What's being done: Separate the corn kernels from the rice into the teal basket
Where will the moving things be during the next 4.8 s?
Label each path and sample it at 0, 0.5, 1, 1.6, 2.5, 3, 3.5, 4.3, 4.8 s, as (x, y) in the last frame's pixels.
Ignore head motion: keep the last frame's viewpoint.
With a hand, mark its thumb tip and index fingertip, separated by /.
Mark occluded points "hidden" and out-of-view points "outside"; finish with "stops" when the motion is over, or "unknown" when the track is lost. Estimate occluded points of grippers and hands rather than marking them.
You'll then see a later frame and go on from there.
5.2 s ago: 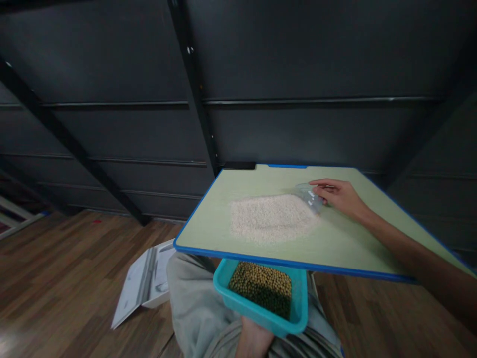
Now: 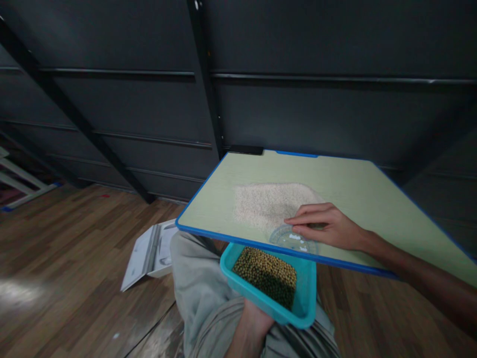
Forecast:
clear plastic protractor: (292, 240) (291, 239) (281, 221) (270, 199) (244, 199) (268, 191) (300, 187) (309, 190) (305, 185)
right hand: (296, 231)/(283, 225) (293, 232)/(280, 224) (281, 214)/(271, 211) (270, 191)/(263, 191) (246, 191)/(247, 190) (273, 186)/(274, 184) (305, 181)/(306, 179) stops

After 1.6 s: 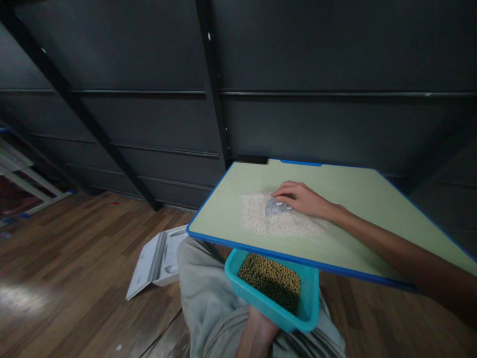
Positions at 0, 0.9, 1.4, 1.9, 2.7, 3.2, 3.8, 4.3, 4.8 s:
clear plastic protractor: (277, 207) (251, 206) (274, 199) (305, 195) (314, 198) (310, 193) (306, 197) (309, 192) (315, 183)
right hand: (276, 199)/(270, 199) (253, 199)/(254, 198) (279, 194)/(279, 192) (310, 189)/(311, 187) (315, 192)/(315, 190) (312, 190)/(312, 188) (308, 190)/(307, 190) (313, 187)/(313, 186) (321, 176)/(316, 175)

